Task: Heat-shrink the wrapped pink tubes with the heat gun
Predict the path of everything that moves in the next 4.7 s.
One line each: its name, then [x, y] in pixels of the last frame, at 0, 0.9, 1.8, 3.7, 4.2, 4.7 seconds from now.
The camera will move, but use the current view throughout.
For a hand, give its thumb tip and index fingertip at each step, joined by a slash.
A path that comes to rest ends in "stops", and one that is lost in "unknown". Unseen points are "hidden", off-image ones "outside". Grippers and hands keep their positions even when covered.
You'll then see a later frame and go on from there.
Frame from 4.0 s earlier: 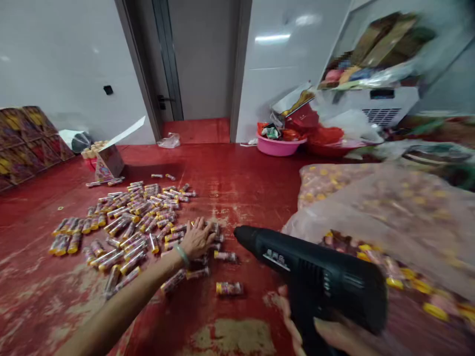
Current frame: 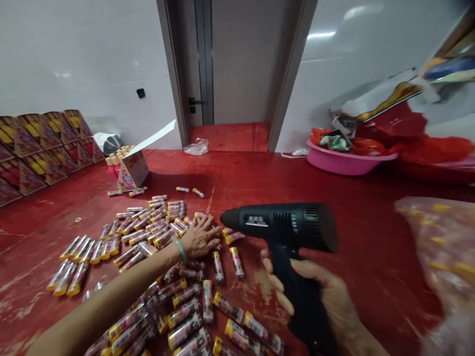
black heat gun: [284, 231] [176, 254] outside hidden hidden hidden
right hand: [293, 262]/[275, 256] [180, 289]/[174, 295] unknown

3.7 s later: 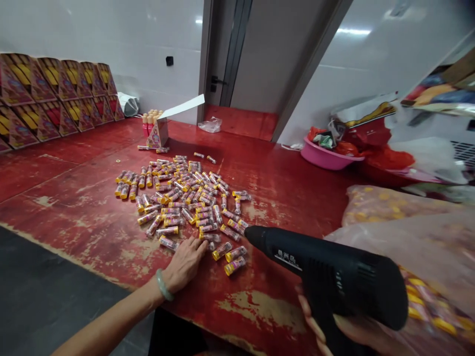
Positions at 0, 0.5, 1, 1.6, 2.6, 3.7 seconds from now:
black heat gun: hidden [334, 269] [301, 259] [265, 212] [262, 178] [351, 239]
wrapped pink tube with yellow cap: [235, 265] [235, 265] [223, 253] [218, 256] stops
wrapped pink tube with yellow cap: [236, 254] [236, 254] [225, 242] [217, 247] stops
left hand: [202, 252]/[210, 244] [219, 264]/[227, 252] [222, 262]/[230, 243] [204, 260]/[212, 240] [178, 204]/[189, 195] [233, 204]/[232, 198]

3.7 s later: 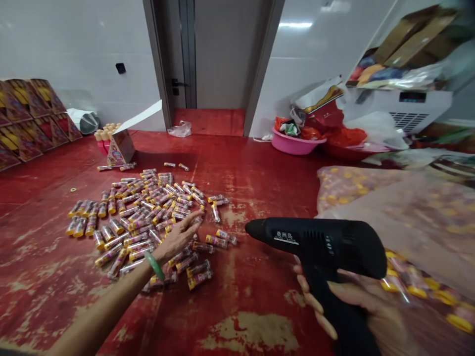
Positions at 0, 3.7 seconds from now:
black heat gun: [318, 247] [131, 211]
left hand: [200, 224]/[202, 215] [84, 288]/[92, 267]
right hand: [320, 279]/[305, 266] [142, 228]/[138, 236]

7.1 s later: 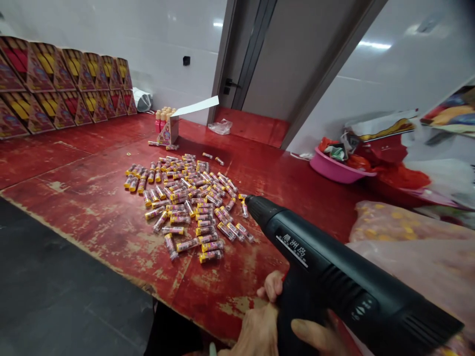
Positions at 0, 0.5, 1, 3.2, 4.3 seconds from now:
black heat gun: hidden hidden [328, 272] hidden [243, 166]
left hand: [297, 345]/[290, 314] outside/[286, 335] [210, 264]/[217, 251] [200, 240]/[198, 222] [188, 205]/[182, 193]

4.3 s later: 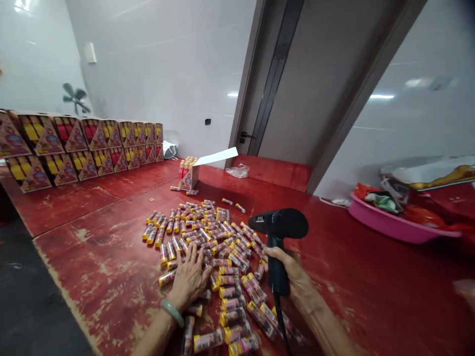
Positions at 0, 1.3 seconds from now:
black heat gun: [278, 227] [216, 203]
right hand: [263, 249]/[266, 256] [213, 223]/[212, 224]

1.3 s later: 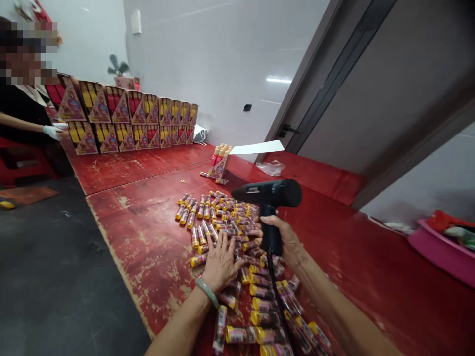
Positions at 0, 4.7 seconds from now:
black heat gun: [268, 198] outside
left hand: [245, 259]/[235, 238] outside/[290, 354]

